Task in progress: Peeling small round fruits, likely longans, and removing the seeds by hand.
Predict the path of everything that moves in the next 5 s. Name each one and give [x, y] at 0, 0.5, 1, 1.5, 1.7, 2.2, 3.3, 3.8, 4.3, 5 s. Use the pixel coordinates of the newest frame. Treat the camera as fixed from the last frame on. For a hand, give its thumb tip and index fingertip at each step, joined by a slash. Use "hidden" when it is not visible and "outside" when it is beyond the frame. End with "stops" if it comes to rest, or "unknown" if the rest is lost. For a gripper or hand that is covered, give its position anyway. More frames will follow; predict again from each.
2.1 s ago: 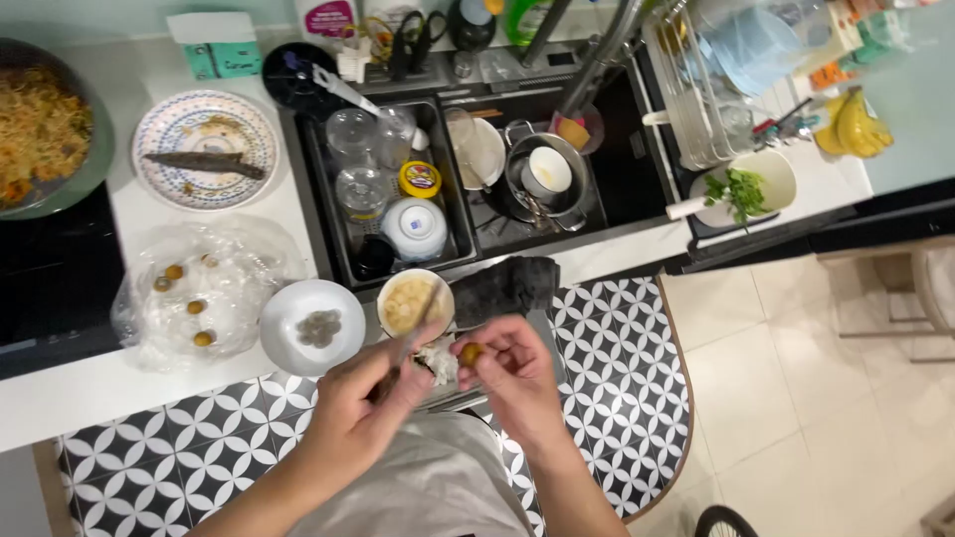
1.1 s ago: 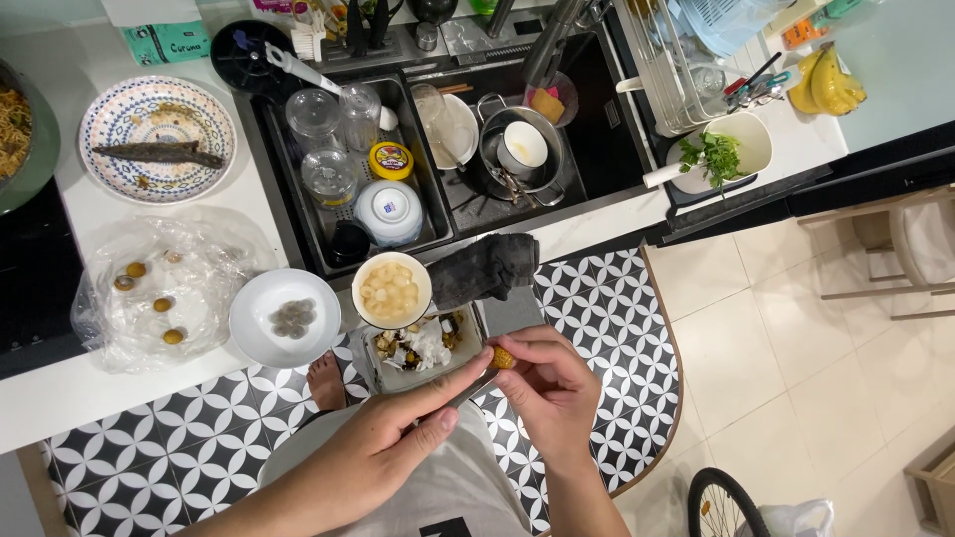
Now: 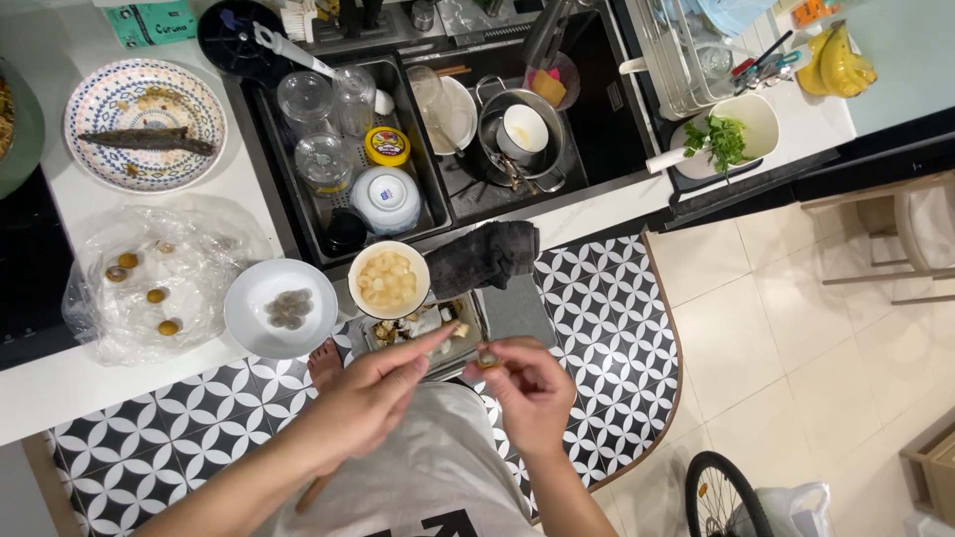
small knife with wooden handle: [400, 373] [448, 372] [452, 381] [453, 379] [454, 378] [455, 385] [445, 364] [453, 364] hidden hidden
small round longan: [486, 359] [505, 347] [493, 350] [490, 361] [481, 358] [481, 356] [477, 342] [481, 350] [474, 313] hidden
left hand: [429, 362]/[453, 333] [445, 359]/[451, 344] [453, 400]/[481, 342] [445, 399]/[477, 347] [452, 383]/[477, 345] [453, 398]/[473, 350] [448, 370]/[466, 333] [448, 367]/[470, 340] [451, 375]/[440, 368] [448, 360]/[457, 349]
right hand: [489, 368]/[494, 351] [521, 348]/[509, 332] [506, 357]/[496, 340] [497, 362]/[489, 352] [493, 361]/[488, 346] [487, 366]/[490, 348] [484, 352]/[486, 333] [481, 360]/[483, 336] [473, 320]/[467, 304] [296, 278]/[295, 274]

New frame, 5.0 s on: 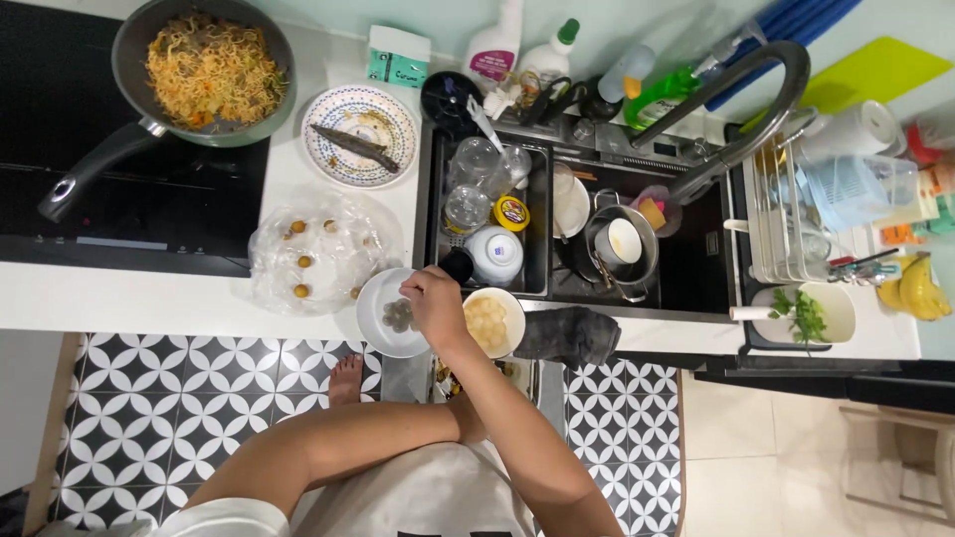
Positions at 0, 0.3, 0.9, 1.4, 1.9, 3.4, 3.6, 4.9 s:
small knife with wooden handle: hidden hidden hidden [234, 219] [249, 219] [550, 412] [548, 412] [548, 424]
small round longan: hidden hidden hidden hidden hidden [576, 399] [574, 401] [561, 414]
clear plastic bag of longans: [318, 254] [318, 254] [311, 247] [283, 206] [294, 219] [282, 227] stops
left hand: [486, 413]/[496, 406] [484, 414]/[485, 408] [285, 255]/[289, 243] [254, 260]/[190, 177] [275, 255]/[222, 186] [545, 421]/[577, 390] [547, 416]/[575, 391] [539, 430]/[576, 406]
right hand: [404, 290]/[406, 286] [484, 313]/[493, 306] [330, 273]/[313, 260] [356, 213]/[353, 218] [327, 225]/[312, 213] [563, 415]/[580, 407] [562, 410]/[574, 408] [577, 415]/[564, 407]

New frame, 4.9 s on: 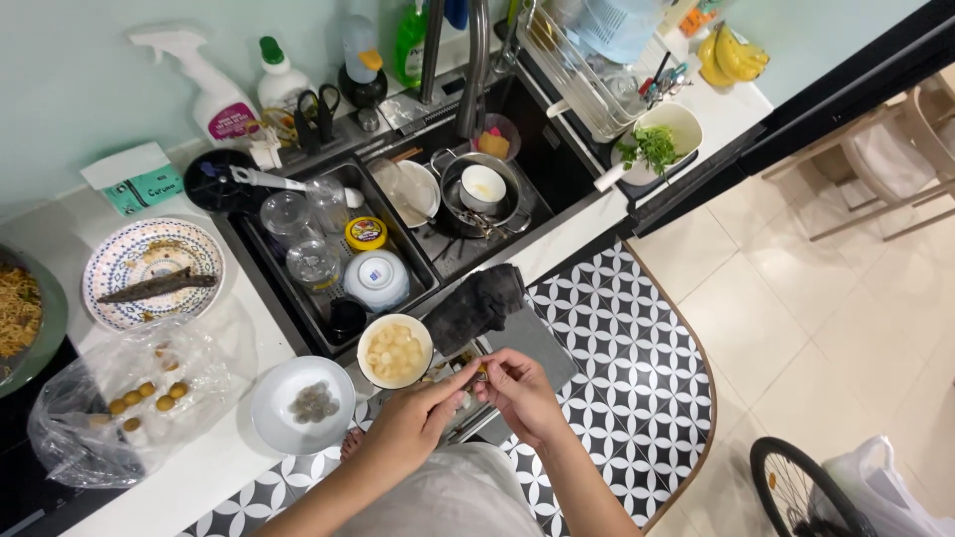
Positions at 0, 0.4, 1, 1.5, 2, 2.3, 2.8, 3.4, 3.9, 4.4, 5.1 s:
small knife with wooden handle: [463, 391] [462, 395] [462, 399] [482, 384] [482, 375] [480, 387] [470, 385] [461, 383] [483, 383] [473, 374] [472, 387]
small round longan: [482, 370] [483, 372] [493, 358] [502, 359] [503, 355] [502, 367] [505, 354] [504, 359] [503, 365] [503, 363] [495, 369]
left hand: [459, 401]/[476, 360] [454, 407]/[480, 362] [460, 409]/[464, 392] [485, 392]/[500, 351] [484, 383]/[497, 351] [483, 391]/[499, 361] [458, 407]/[473, 380] [473, 388]/[468, 383] [489, 394]/[498, 359] [475, 380]/[486, 353] [483, 393]/[492, 359]
right hand: [494, 361]/[482, 362] [487, 367]/[487, 377] [504, 361]/[497, 348] [512, 362]/[501, 349] [508, 362]/[501, 352] [509, 371]/[500, 364] [498, 364]/[504, 349] [506, 368]/[501, 349] [504, 377]/[505, 357] [511, 373]/[507, 353] [501, 375]/[500, 358]

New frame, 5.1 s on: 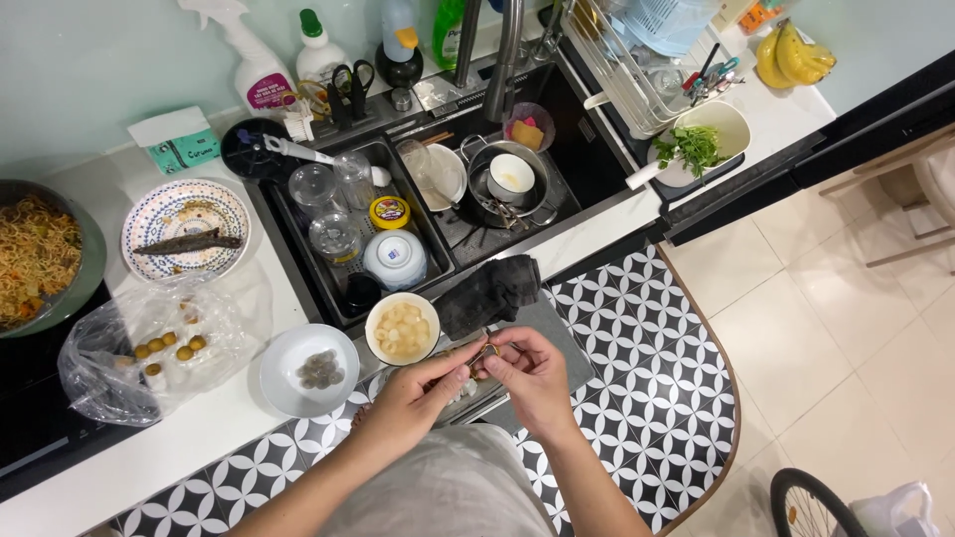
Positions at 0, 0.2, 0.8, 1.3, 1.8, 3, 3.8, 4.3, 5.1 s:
small knife with wooden handle: [460, 367] [460, 366] [459, 357] [460, 370] [459, 369] hidden [297, 379] [295, 371] [270, 372]
small round longan: [488, 352] [488, 353] [493, 351] [487, 351] [489, 352] [492, 342] [319, 340] [313, 343] [301, 335]
left hand: [469, 374]/[483, 341] [468, 373]/[484, 342] [461, 359]/[476, 332] [469, 373]/[484, 340] [469, 375]/[482, 346] [478, 399]/[469, 395] [307, 392]/[299, 344] [298, 386]/[296, 348] [275, 377]/[279, 329]
right hand: [493, 359]/[494, 341] [492, 362]/[493, 343] [494, 359]/[497, 341] [485, 364]/[492, 346] [486, 364]/[493, 345] [502, 344]/[489, 329] [332, 351]/[327, 329] [318, 358]/[317, 341] [309, 348]/[297, 322]

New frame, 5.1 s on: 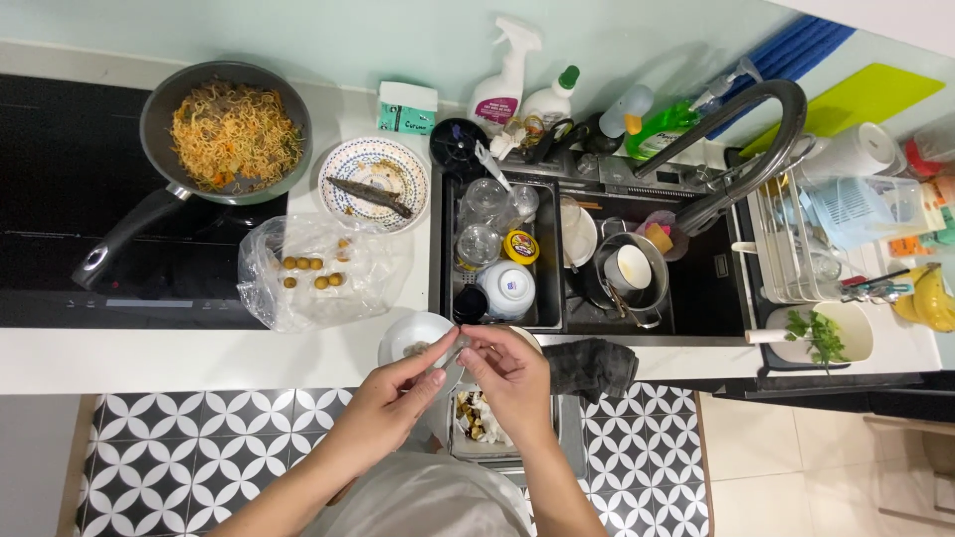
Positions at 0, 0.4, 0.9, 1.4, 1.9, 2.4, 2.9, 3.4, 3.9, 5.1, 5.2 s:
small knife with wooden handle: [437, 365] [441, 363] [430, 366] [440, 363] [435, 355] [438, 350] [444, 344] [431, 347] [428, 352] [416, 380] [450, 402]
left hand: [444, 374]/[458, 330] [441, 377]/[455, 342] [439, 369]/[449, 333] [441, 375]/[451, 334] [430, 366]/[443, 330] [436, 364]/[451, 328] [439, 355]/[453, 326] [421, 360]/[455, 315] [422, 363]/[451, 320] [424, 387]/[444, 371] [446, 419]/[471, 406]
right hand: [464, 357]/[467, 328] [460, 355]/[462, 333] [465, 346]/[471, 328] [463, 353]/[460, 326] [454, 347]/[459, 325] [461, 346]/[464, 323] [471, 343]/[474, 321] [460, 341]/[455, 332] [459, 339]/[453, 334] [539, 428]/[535, 427] [556, 417]/[552, 415]

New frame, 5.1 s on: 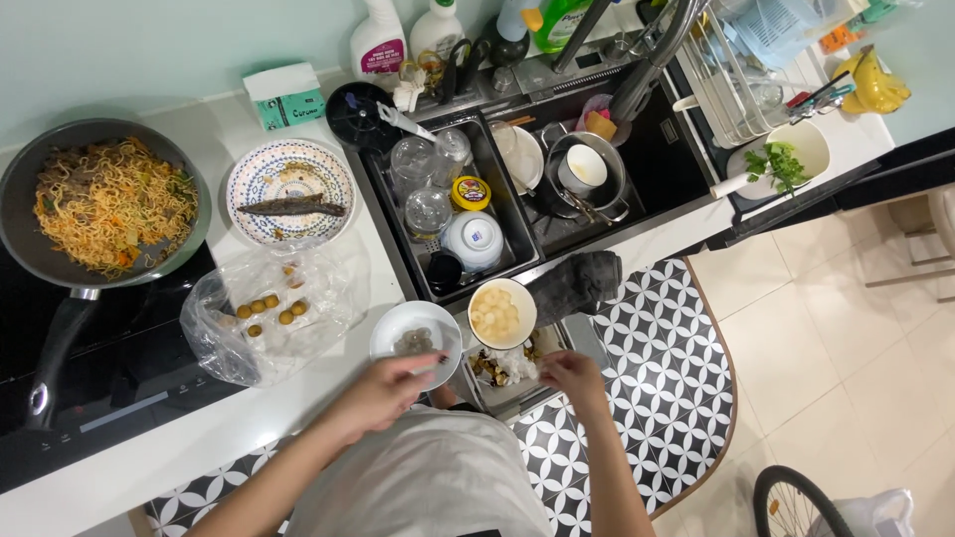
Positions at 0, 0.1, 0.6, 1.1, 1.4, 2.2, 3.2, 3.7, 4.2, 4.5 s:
small knife with wooden handle: [418, 373] [459, 380] [414, 355] [272, 348] [302, 356] [436, 370] [413, 359] [237, 340] [287, 264] [283, 259]
clear plastic bag of longans: [273, 310] [273, 310] [273, 310] [273, 310] [273, 310] [273, 310] [273, 310] [273, 310] [279, 275] [278, 275]
peeled translucent longan: hidden hidden hidden hidden [424, 344] [464, 335] [458, 329] hidden hidden hidden
left hand: [429, 377]/[442, 352] [461, 397]/[480, 374] [415, 362]/[421, 337] [292, 338]/[292, 329] [320, 343]/[330, 333] [443, 388]/[455, 335] [421, 362]/[431, 317] [259, 325]/[265, 328] [299, 273]/[291, 267] [293, 278]/[283, 271]
right hand: [551, 361]/[546, 361] [563, 347]/[558, 347] [466, 325]/[465, 316] [437, 351]/[425, 339] [429, 356]/[423, 334] [480, 341]/[465, 319] [465, 338]/[460, 314] [515, 379]/[518, 369] [479, 357]/[495, 359] [478, 361]/[489, 360]

